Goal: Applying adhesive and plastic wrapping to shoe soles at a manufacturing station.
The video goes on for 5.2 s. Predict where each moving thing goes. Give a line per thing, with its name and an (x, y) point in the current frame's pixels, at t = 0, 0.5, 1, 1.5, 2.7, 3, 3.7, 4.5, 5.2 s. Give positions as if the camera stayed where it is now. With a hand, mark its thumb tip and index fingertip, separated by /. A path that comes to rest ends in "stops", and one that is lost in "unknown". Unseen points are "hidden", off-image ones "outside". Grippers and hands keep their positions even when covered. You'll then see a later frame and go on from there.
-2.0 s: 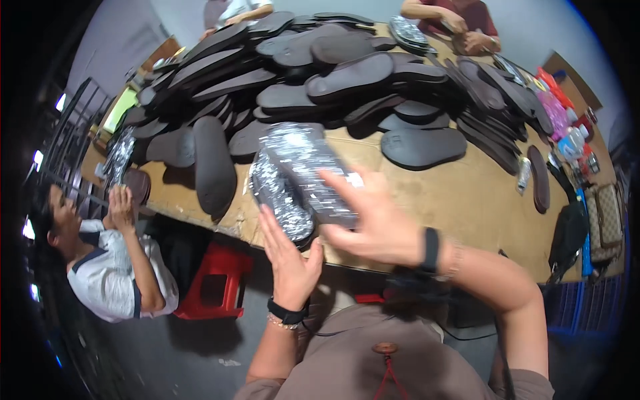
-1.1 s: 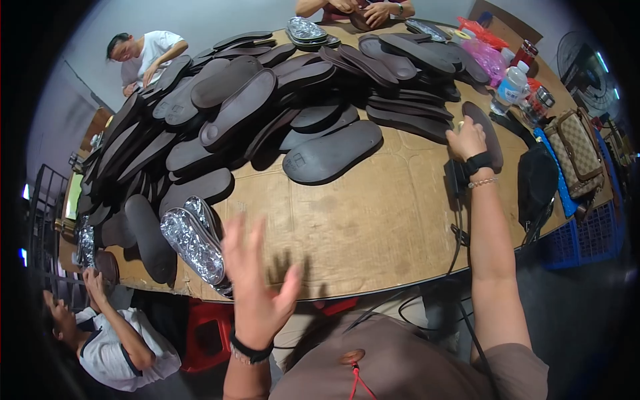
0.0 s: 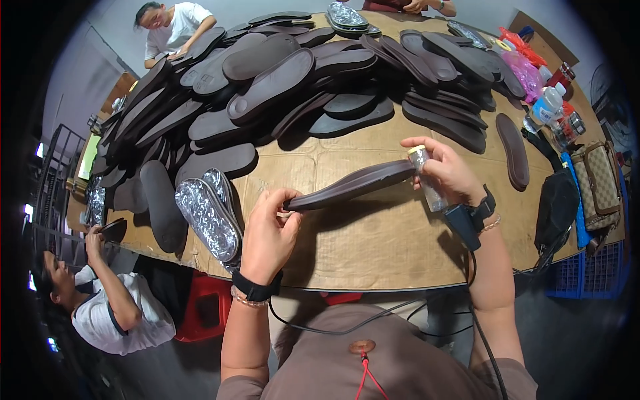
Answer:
dark brown shoe sole: (350, 186) (338, 193) (352, 227) (342, 230) (333, 231) (334, 230) (333, 229) (333, 229) (333, 234)
roll of clear film with yellow tape edge: (428, 180) (418, 190) (404, 193) (394, 196) stops
left hand: (291, 216)/(294, 199) (292, 219)/(288, 198) (333, 215)/(329, 199) (354, 205)/(348, 204) (348, 197)/(345, 199) (344, 200)/(340, 200) (354, 198)/(347, 201) (355, 198)/(346, 199) (429, 289)/(447, 282)
right hand: (420, 166)/(402, 142) (393, 183)/(386, 158) (384, 193)/(379, 180) (378, 208)/(372, 192) stops

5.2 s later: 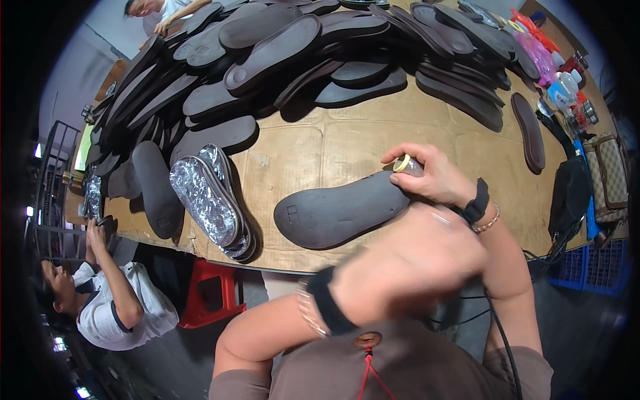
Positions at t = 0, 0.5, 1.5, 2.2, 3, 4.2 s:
dark brown shoe sole: (342, 212) (346, 212) (330, 179) (360, 167) (351, 182) (331, 197)
roll of clear film with yellow tape edge: (409, 168) (415, 170) (438, 161) (426, 186) (420, 194) (409, 191)
left hand: (449, 275)/(469, 268) (509, 372)/(527, 363) (316, 209)/(344, 194) (333, 206)/(360, 190) (346, 191)/(357, 170) (403, 185)/(390, 167)
right hand: (394, 179)/(389, 165) (399, 180)/(394, 165) (425, 180)/(402, 136) (405, 180)/(408, 147) (405, 180)/(405, 166) (429, 164)/(396, 158)

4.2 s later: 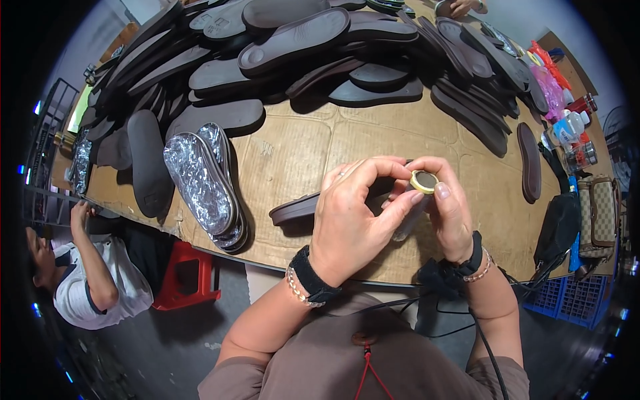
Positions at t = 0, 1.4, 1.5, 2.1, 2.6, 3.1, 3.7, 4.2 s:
roll of clear film with yellow tape edge: (414, 204) (416, 195) (416, 196) (405, 202) (412, 212) (403, 216) (408, 213) (425, 209)
left hand: (409, 197)/(399, 178) (411, 199)/(400, 186) (408, 200)/(399, 185) (395, 184)/(391, 182) (393, 171)/(386, 172) (395, 170)/(388, 167) stops
right hand: (439, 181)/(405, 169) (433, 192)/(406, 168) (431, 194)/(405, 169) (426, 196)/(407, 171) (425, 176)/(416, 169) (427, 174)/(412, 172) (424, 173)/(421, 165) (446, 159)/(419, 156)

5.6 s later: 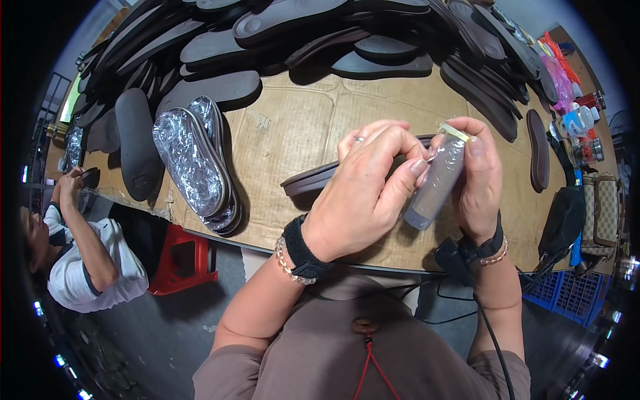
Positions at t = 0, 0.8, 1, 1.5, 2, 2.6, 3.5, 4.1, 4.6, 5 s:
dark brown shoe sole: (345, 172) (351, 187) (348, 198) (341, 200) (354, 203) (357, 204) (358, 205) (358, 209) stops
roll of clear film with yellow tape edge: (437, 178) (428, 216) (422, 222) (417, 228) (428, 234) (444, 233) (436, 242) (441, 234) stops
left hand: (421, 167)/(412, 165) (355, 198)/(370, 171) (353, 207)/(370, 179) (370, 216)/(378, 181) (385, 212)/(377, 209) (385, 209)/(375, 207) (378, 210)/(368, 210) (372, 214)/(364, 214) unknown
right hand: (476, 135)/(447, 120) (432, 191)/(422, 160) (418, 207)/(409, 172) (415, 207)/(408, 176) (409, 218)/(431, 190) (427, 211)/(437, 189) (420, 229)/(419, 213) (417, 229)/(439, 196) (421, 234)/(417, 224) (421, 228)/(421, 216)

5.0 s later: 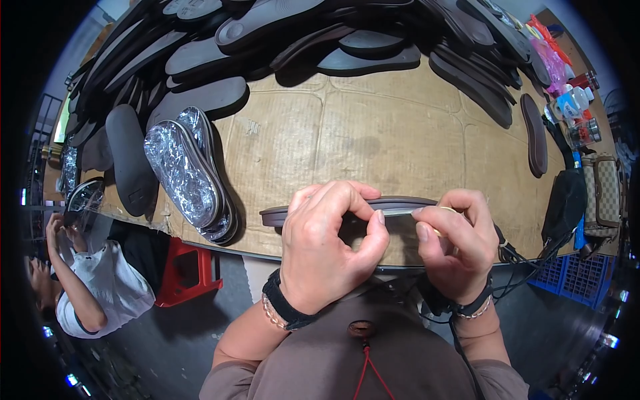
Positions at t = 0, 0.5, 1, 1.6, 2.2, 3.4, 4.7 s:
dark brown shoe sole: (353, 213) (353, 212) (355, 210) (355, 210) (355, 210) (389, 205) (384, 200)
roll of clear film with yellow tape edge: (444, 228) (442, 232) (442, 230) (442, 230) (440, 228) (445, 146) (454, 143)
right hand: (420, 223)/(420, 211) (422, 219)/(422, 206) (419, 214)/(423, 204) (420, 214)/(423, 206) (421, 212)/(425, 206) (421, 152)/(426, 120) (432, 145)/(447, 114)

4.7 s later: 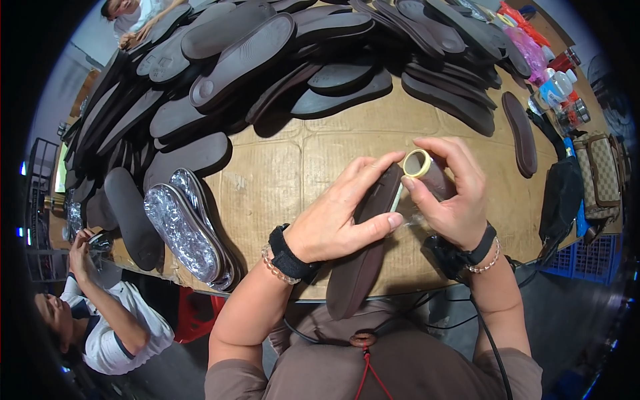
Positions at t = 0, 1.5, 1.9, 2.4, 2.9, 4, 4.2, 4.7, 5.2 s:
dark brown shoe sole: (366, 242) (380, 227) (369, 230) (372, 231) (376, 267) (370, 278) (367, 286) (366, 299) (361, 299)
roll of clear film with yellow tape edge: (429, 175) (472, 204) (460, 216) (478, 205) (464, 242) (452, 227) (447, 235) (466, 249) (439, 236)
left hand: (396, 227)/(397, 153) (392, 255)/(418, 180) (388, 256)/(389, 171) (394, 265)/(390, 174) (391, 288)/(405, 222) (394, 297)/(393, 238) (397, 296)/(386, 242) (392, 307)/(368, 256) (393, 310)/(366, 257)
right hand: (408, 179)/(418, 147) (430, 214)/(464, 176) (417, 240)/(441, 184) (428, 208)/(469, 169) (419, 256)/(451, 214) (408, 247)/(442, 199) (401, 258)/(435, 210) (409, 277)/(444, 226) (399, 250)/(433, 213)

